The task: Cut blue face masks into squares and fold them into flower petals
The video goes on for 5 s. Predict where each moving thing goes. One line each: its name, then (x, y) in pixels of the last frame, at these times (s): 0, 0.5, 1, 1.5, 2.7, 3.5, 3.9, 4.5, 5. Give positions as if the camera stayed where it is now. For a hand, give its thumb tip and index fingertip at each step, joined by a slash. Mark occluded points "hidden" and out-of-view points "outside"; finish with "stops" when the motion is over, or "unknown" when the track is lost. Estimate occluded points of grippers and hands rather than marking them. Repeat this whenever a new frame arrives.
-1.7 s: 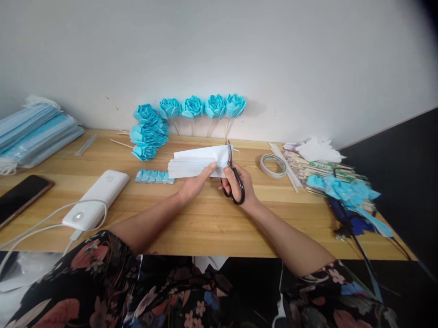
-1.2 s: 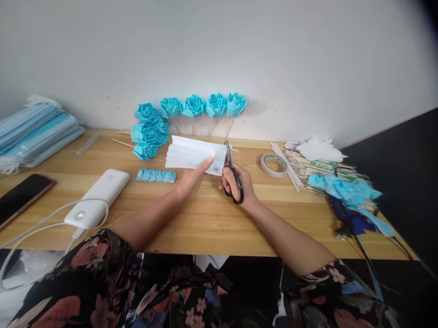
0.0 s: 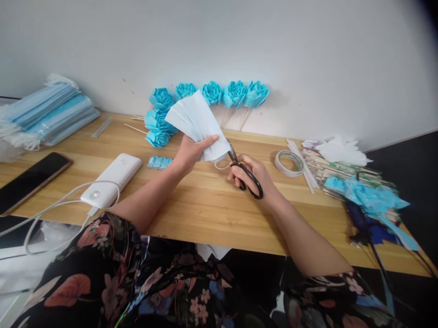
pleated pale blue face mask: (198, 123) (199, 126) (199, 127) (199, 127) (198, 129) (206, 132) stops
left hand: (220, 135)/(210, 122) (222, 138)/(214, 132) (221, 137)/(213, 129) (218, 135)/(212, 131) (221, 141)/(214, 132) (228, 148)/(221, 141) stops

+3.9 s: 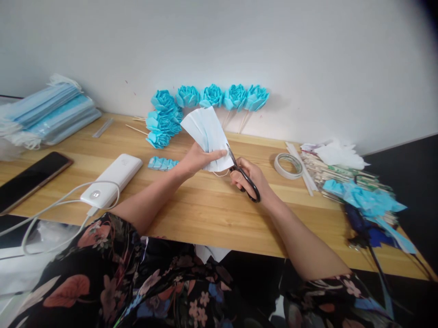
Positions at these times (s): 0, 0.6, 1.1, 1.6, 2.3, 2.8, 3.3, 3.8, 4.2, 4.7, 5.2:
pleated pale blue face mask: (208, 136) (208, 135) (208, 135) (208, 135) (207, 134) (212, 141) (212, 142) (212, 142) (212, 142) (211, 138) (215, 143)
left hand: (229, 152)/(223, 146) (229, 151)/(223, 145) (229, 151)/(223, 145) (229, 151)/(223, 143) (222, 143)/(213, 133) (228, 151)/(222, 144) (228, 150)/(222, 144) (228, 150)/(222, 142) (228, 149)/(221, 143) (224, 142)/(218, 139) (229, 147)/(223, 142)

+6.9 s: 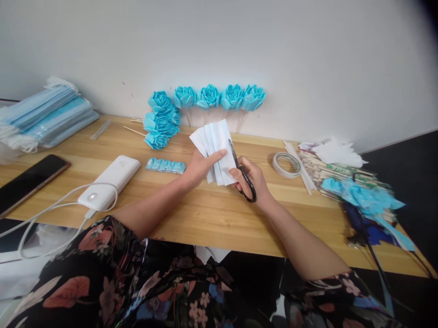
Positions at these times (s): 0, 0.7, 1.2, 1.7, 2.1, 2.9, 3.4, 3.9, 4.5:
pleated pale blue face mask: (216, 148) (216, 156) (220, 160) (220, 161) (220, 161) (218, 161) (220, 167) stops
left hand: (226, 151)/(222, 145) (225, 144)/(217, 145) (227, 147)/(222, 150) (227, 148)/(222, 152) (228, 148)/(222, 151) (226, 145)/(219, 149) (229, 152)/(223, 154) (228, 149)/(222, 155) (225, 145)/(219, 151)

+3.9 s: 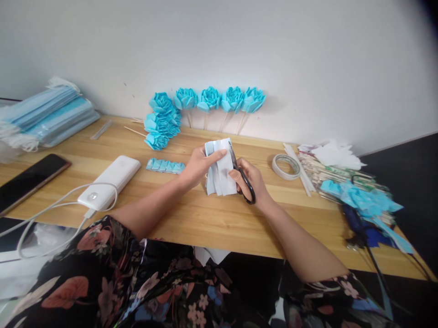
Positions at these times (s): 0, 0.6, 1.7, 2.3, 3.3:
pleated pale blue face mask: (220, 168) (220, 169) (219, 172) (218, 175) (209, 157)
black-handled scissors: (240, 173) (239, 173) (238, 174) (238, 174) (258, 170)
left hand: (228, 151)/(222, 156) (225, 146)/(219, 152) (228, 150)/(219, 155) (228, 150)/(219, 154) (214, 138)/(202, 110)
right hand: (225, 171)/(237, 175) (224, 173)/(235, 176) (224, 173)/(235, 176) (225, 171)/(237, 176) (275, 146)/(243, 168)

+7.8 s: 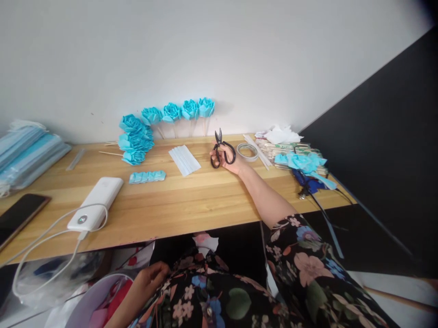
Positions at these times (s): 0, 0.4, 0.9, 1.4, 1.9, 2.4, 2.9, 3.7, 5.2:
pleated pale blue face mask: (184, 160) (184, 160) (184, 160) (188, 150) (189, 149) (202, 146) (192, 153) (194, 154) (191, 142)
left hand: (169, 269)/(164, 280) (167, 254)/(163, 271) (198, 176)/(201, 166) (194, 166)/(198, 166) (191, 158)/(192, 158) (194, 156)/(194, 150) (190, 150)/(192, 153) (181, 147)/(182, 161) (173, 142)/(184, 155)
right hand: (217, 144)/(213, 143) (218, 143)/(213, 143) (219, 143)/(212, 143) (224, 159)/(220, 153) (207, 152)/(208, 163) (207, 155)/(204, 155) (205, 156)/(199, 158) (211, 138)/(218, 152) (207, 144)/(218, 157)

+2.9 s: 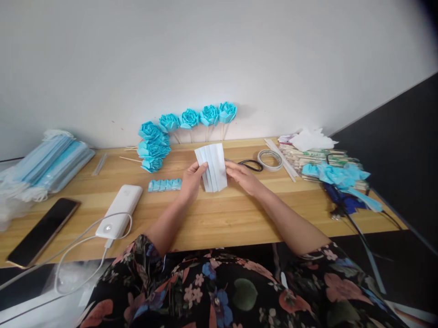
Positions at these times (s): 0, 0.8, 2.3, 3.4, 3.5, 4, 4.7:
pleated pale blue face mask: (212, 168) (215, 170) (211, 157) (219, 156) (219, 156) (217, 156) (219, 160)
left hand: (209, 163)/(210, 163) (200, 159)/(200, 172) (192, 155)/(202, 166) (214, 169)/(210, 162) (214, 169)/(210, 161) (213, 170)/(207, 154) (212, 171)/(206, 152)
right hand: (225, 170)/(217, 169) (233, 150)/(239, 164) (228, 156)/(239, 170) (218, 164)/(220, 162) (218, 164)/(219, 160) (220, 164)/(220, 158) (215, 172)/(217, 166)

